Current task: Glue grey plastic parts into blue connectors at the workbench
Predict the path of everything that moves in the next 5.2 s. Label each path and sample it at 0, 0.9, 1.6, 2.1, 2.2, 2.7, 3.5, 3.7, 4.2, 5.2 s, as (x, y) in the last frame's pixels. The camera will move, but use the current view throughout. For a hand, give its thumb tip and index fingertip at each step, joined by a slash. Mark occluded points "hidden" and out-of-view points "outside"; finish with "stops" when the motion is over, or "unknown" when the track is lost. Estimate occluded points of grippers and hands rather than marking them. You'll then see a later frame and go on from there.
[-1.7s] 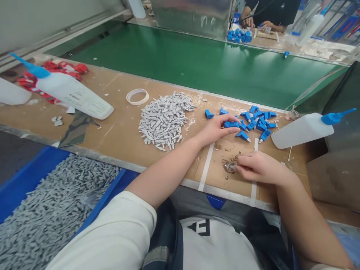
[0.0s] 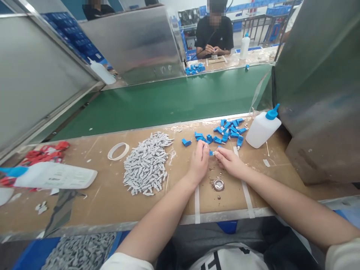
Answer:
blue plastic connector: (211, 153) (221, 150) hidden hidden hidden hidden hidden hidden hidden hidden
blue plastic connector: (199, 137) hidden (147, 142) (152, 139) (160, 139) (206, 148) (211, 151) (212, 153) (212, 154) (217, 141)
small grey plastic part: hidden hidden hidden hidden hidden (220, 176) (223, 166) (221, 151) (219, 154) (223, 140)
left hand: (207, 145)/(207, 152) (211, 147)/(210, 141) (123, 138)/(132, 138) (147, 133)/(157, 130) (157, 136)/(168, 132) (214, 153)/(211, 147) (216, 157)/(215, 151) (217, 157)/(216, 152) (218, 159)/(217, 154) (198, 141)/(191, 130)
right hand: (213, 152)/(219, 161) (222, 146)/(226, 150) (182, 147)/(182, 147) (169, 143)/(169, 147) (180, 140)/(180, 144) (221, 180)/(220, 178) (224, 166)/(224, 167) (224, 150)/(225, 150) (220, 155)/(221, 156) (222, 140)/(227, 145)

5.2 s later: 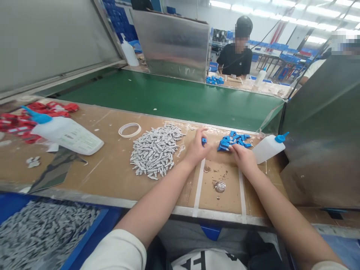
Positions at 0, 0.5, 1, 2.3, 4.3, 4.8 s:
blue plastic connector: hidden hidden (212, 151) (220, 155) hidden hidden
left hand: (212, 142)/(208, 131) (226, 168)/(234, 165) (217, 153)/(217, 146) (226, 161)/(223, 157) (225, 167)/(231, 160) (198, 145)/(208, 152)
right hand: (230, 148)/(232, 153) (186, 149)/(185, 145) unknown

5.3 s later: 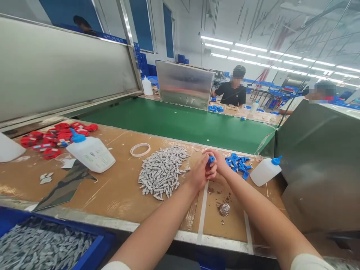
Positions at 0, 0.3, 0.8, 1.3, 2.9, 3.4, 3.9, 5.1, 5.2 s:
blue plastic connector: (211, 160) (216, 165) (219, 172) (223, 176) (228, 169) hidden hidden hidden hidden
small grey plastic part: hidden (233, 188) (226, 206) (233, 179) hidden hidden hidden hidden hidden
blue plastic connector: (204, 162) (204, 162) (204, 162) (204, 162) hidden hidden hidden (222, 172) (223, 176)
small grey plastic part: hidden hidden hidden hidden hidden hidden (208, 162) (226, 206) (234, 193)
left hand: (210, 155)/(212, 159) (216, 157)/(217, 167) (222, 162)/(219, 172) (225, 167)/(222, 178) (215, 162)/(213, 157) unknown
right hand: (204, 157)/(204, 158) (233, 192)/(232, 189) (229, 208)/(226, 210) (235, 179)/(235, 178) (234, 170)/(236, 175) (193, 169)/(192, 167) (208, 166)/(207, 164) (231, 205)/(228, 206) (234, 193)/(232, 193)

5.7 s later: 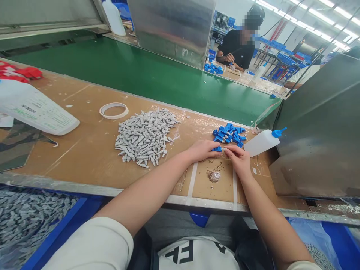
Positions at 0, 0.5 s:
left hand: (221, 154)/(216, 153) (220, 141)/(215, 148)
right hand: (225, 150)/(223, 150) (221, 152)/(223, 160)

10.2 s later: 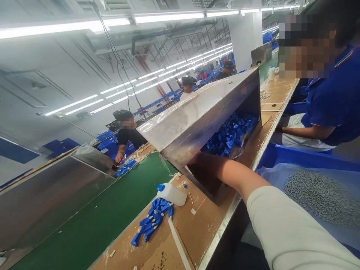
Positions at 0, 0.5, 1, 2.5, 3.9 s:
handful of blue connectors: hidden hidden (219, 250) outside hidden

